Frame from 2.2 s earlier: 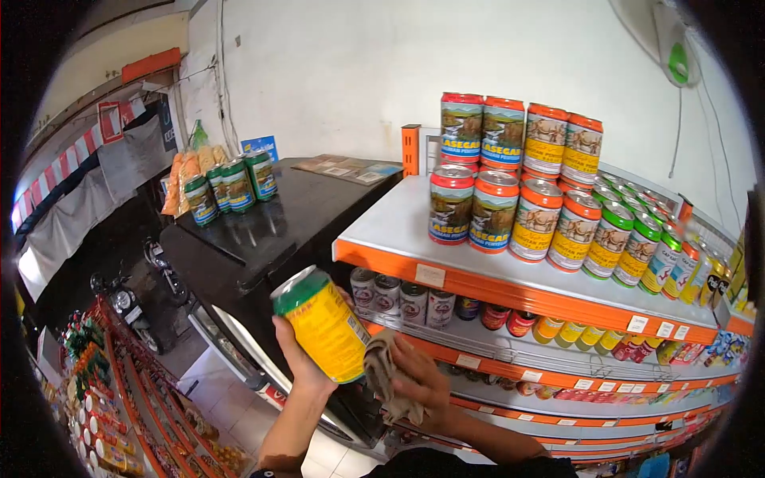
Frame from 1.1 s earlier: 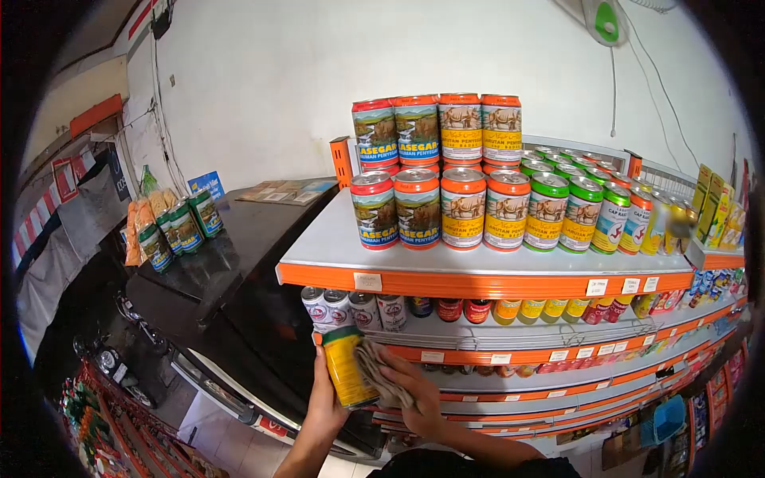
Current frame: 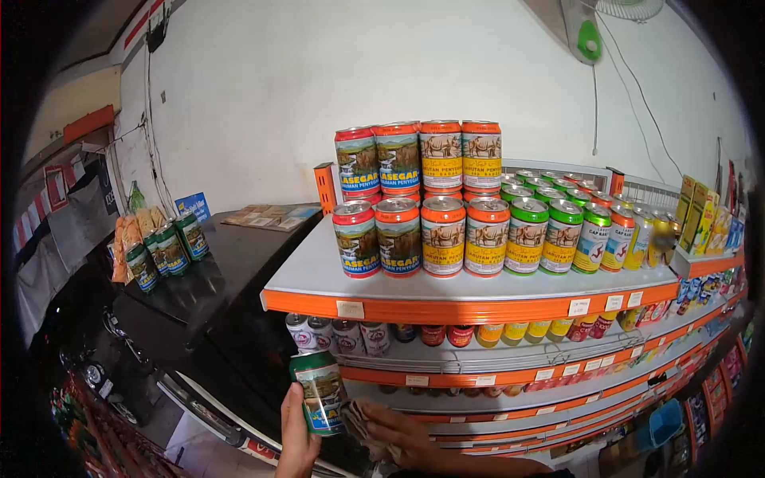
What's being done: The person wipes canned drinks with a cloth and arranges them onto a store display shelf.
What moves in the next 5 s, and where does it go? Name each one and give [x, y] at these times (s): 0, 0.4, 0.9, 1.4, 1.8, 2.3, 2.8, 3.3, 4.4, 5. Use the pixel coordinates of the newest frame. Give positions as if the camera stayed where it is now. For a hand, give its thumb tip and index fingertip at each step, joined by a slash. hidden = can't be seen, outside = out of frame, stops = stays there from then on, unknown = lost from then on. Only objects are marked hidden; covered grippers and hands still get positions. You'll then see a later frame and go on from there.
green Lasegar drink can: [320, 393] [325, 398] [365, 392] [299, 284] [301, 249] [311, 242] [313, 240] [314, 239] stops
gray-brown wiping cloth: [369, 430] [375, 436] [409, 397] [421, 415] [424, 411] [408, 417] [395, 419] [390, 424] [412, 416] [414, 431]
left hand: [293, 383]/[317, 374] [326, 399]/[306, 374] [354, 395]/[358, 368] [307, 282]/[294, 259] [304, 249]/[293, 225] [312, 267]/[297, 228] [320, 260]/[308, 225] [318, 263]/[309, 225] [321, 266]/[311, 231] [303, 270]/[285, 241]
right hand: [380, 429]/[367, 414] [388, 436]/[373, 425] [414, 415]/[413, 396] [431, 434]/[425, 412] [441, 422]/[436, 406] [422, 428]/[418, 407] [405, 430]/[407, 413] [399, 434]/[402, 416] [422, 421]/[426, 408] [423, 435]/[428, 420]

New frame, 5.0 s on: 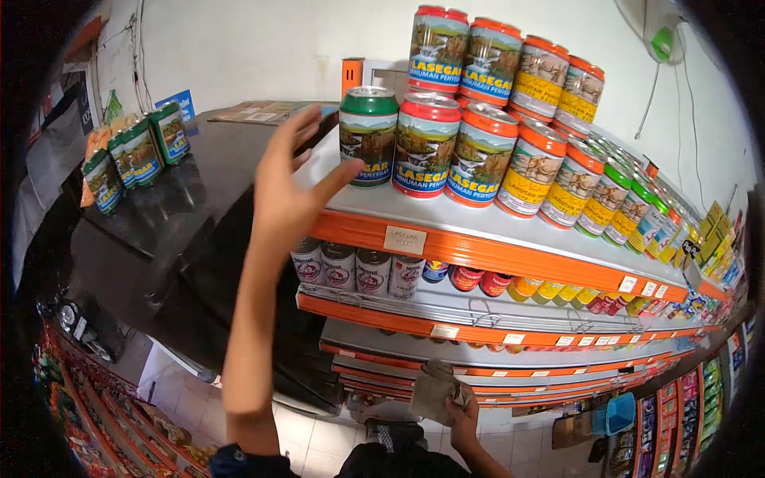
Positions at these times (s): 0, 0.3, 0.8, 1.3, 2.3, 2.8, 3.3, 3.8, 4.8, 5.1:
gray-brown wiping cloth: [438, 393] [416, 403] [400, 400] [401, 399] [404, 392] [404, 393] [402, 397] [406, 401] [355, 413] [347, 410]
left hand: [354, 175]/[325, 128] [391, 316]/[393, 285] [494, 326]/[530, 295] outside unknown
right hand: [448, 399]/[453, 380] [423, 408]/[426, 396] [411, 405]/[411, 394] [410, 402]/[410, 384] [403, 396]/[402, 382] [407, 393]/[405, 377] [410, 403]/[411, 384] [415, 414]/[414, 397] [364, 418]/[361, 404] [352, 420]/[348, 407]

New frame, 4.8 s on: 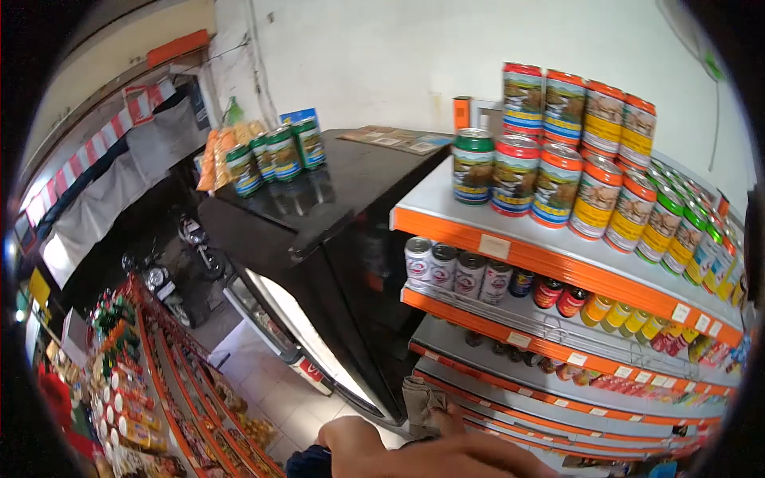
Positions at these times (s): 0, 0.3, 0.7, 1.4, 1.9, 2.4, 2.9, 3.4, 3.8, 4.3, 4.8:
green Lasegar drink can: [283, 154] [283, 154] [283, 154] [283, 154] [283, 154] [283, 154] [283, 154] [283, 154] [285, 153] [282, 151] [339, 241]
gray-brown wiping cloth: [422, 402] [417, 394] [421, 398] [427, 404] [452, 407] [477, 401] [500, 412] [513, 415] [502, 414] [495, 408] [467, 366]
left hand: outside outside outside [262, 145]/[255, 128] [283, 146]/[273, 132] [314, 121]/[304, 94] [479, 162]/[480, 136] [396, 114]/[381, 83] [277, 147]/[266, 130] [292, 145]/[271, 115] [336, 217]/[288, 163]
right hand: [429, 408]/[430, 396] [418, 402]/[419, 392] [421, 402]/[425, 398] [435, 408]/[441, 404] [465, 411]/[472, 398] [481, 408]/[487, 394] [498, 418]/[507, 409] [512, 418]/[520, 407] [506, 416]/[509, 406] [500, 407]/[502, 398] [476, 378]/[482, 360]

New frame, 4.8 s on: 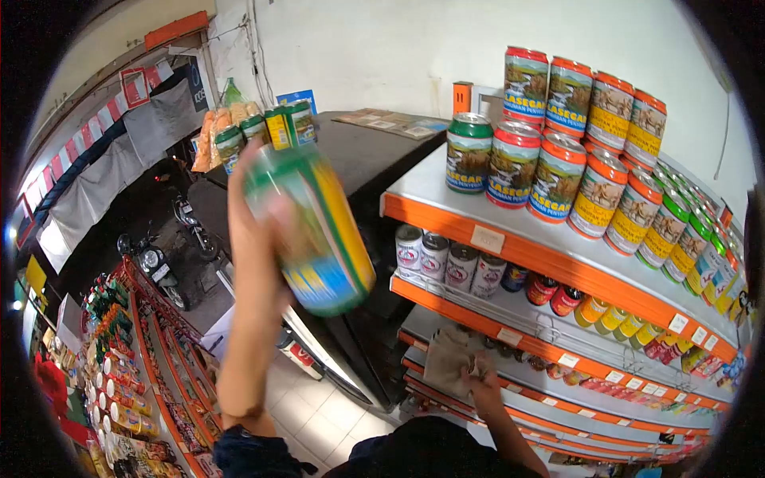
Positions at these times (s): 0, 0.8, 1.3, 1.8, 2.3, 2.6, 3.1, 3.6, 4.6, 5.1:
green Lasegar drink can: [311, 231] [447, 343] [458, 353] [474, 380] [482, 385] [485, 383] [484, 385] [490, 378] [498, 390] [501, 390]
gray-brown wiping cloth: [454, 362] [505, 339] [482, 395] [516, 391] [525, 372] [520, 388] [542, 386] [526, 410] [553, 386] [541, 412]
left hand: [302, 205]/[262, 145] [463, 358]/[436, 300] [433, 326]/[475, 330] [469, 355]/[488, 359] [475, 364]/[493, 370] [480, 363]/[493, 365] [473, 374]/[482, 370] [484, 366]/[489, 371] [494, 361]/[504, 362] [505, 390]/[507, 363]
right hand: [463, 374]/[470, 356] [498, 379]/[500, 346] [484, 419]/[481, 397] [500, 421]/[505, 398] [512, 400]/[527, 372] [504, 414]/[508, 392] [529, 402]/[539, 383] [521, 429]/[525, 413] [540, 412]/[547, 395] [527, 418]/[535, 404]

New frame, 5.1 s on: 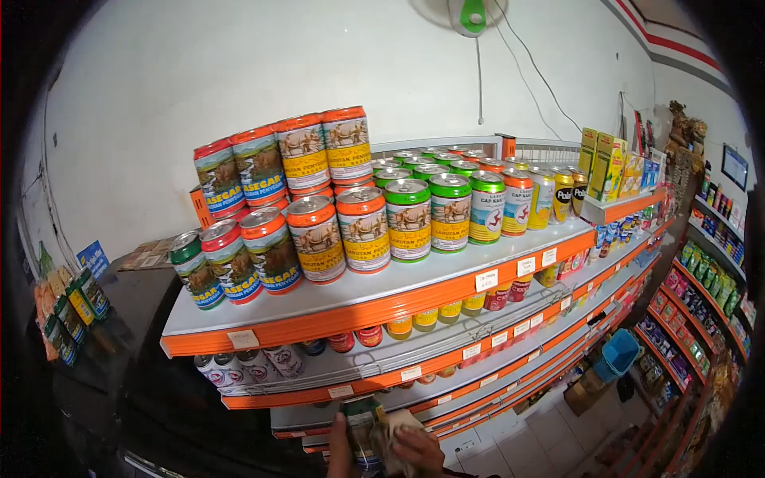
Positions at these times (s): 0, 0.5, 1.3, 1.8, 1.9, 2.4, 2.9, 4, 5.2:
green Lasegar drink can: [366, 436] [334, 436] [317, 440] [331, 444] [329, 437] [322, 436] [350, 438] [304, 453] [243, 432]
gray-brown wiping cloth: [404, 436] [372, 437] [350, 458] [335, 417] [344, 420] [360, 455] [384, 446] [313, 439] [284, 425]
left hand: [362, 438]/[349, 414] [304, 422]/[322, 411] [282, 427]/[315, 418] [287, 427]/[312, 413] [297, 429]/[320, 416] [304, 429]/[329, 423] [329, 438]/[332, 432] [291, 455]/[312, 442] [205, 430]/[237, 406]
right hand: [397, 448]/[391, 435] [375, 459]/[363, 434] [370, 468]/[348, 470] [358, 436]/[335, 419] [363, 440]/[339, 426] [383, 467]/[360, 466] [387, 461]/[372, 449] [326, 454]/[308, 446] [298, 435]/[270, 420]

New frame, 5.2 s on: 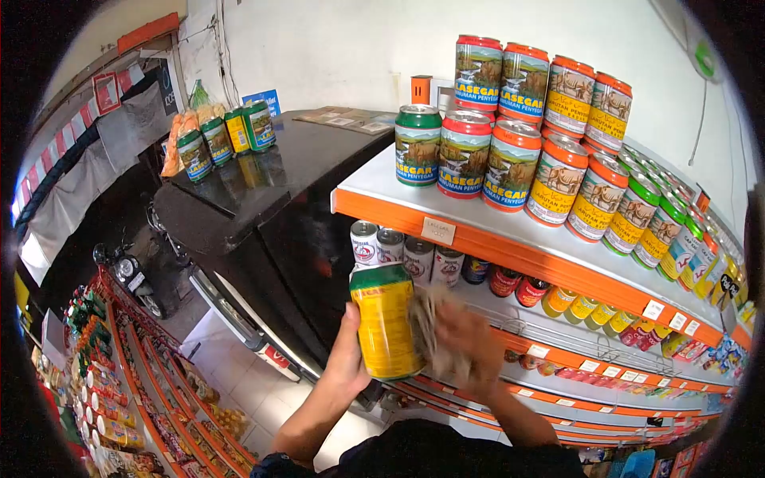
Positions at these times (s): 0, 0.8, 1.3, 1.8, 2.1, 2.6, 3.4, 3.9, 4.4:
green Lasegar drink can: [387, 321] [368, 342] [373, 370] [364, 405] [345, 389] [347, 387] [338, 90] [408, 101] [424, 109]
gray-brown wiping cloth: [439, 336] [380, 384] [416, 380] [411, 382] [411, 364] [389, 371] [452, 381] [485, 383] [484, 364]
left hand: [348, 301]/[393, 292] [351, 329]/[376, 328] [344, 368]/[369, 356] [380, 427]/[359, 379] [354, 409]/[338, 368] [320, 382]/[314, 351] [342, 69]/[334, 58] [410, 99]/[414, 84] [427, 84]/[436, 104]
right hand: [440, 352]/[433, 325] [392, 410]/[374, 395] [419, 397]/[411, 378] [418, 418]/[408, 390] [408, 396]/[401, 371] [398, 395]/[395, 373] [469, 384]/[462, 366] [496, 391]/[494, 374] [496, 372]/[496, 352]

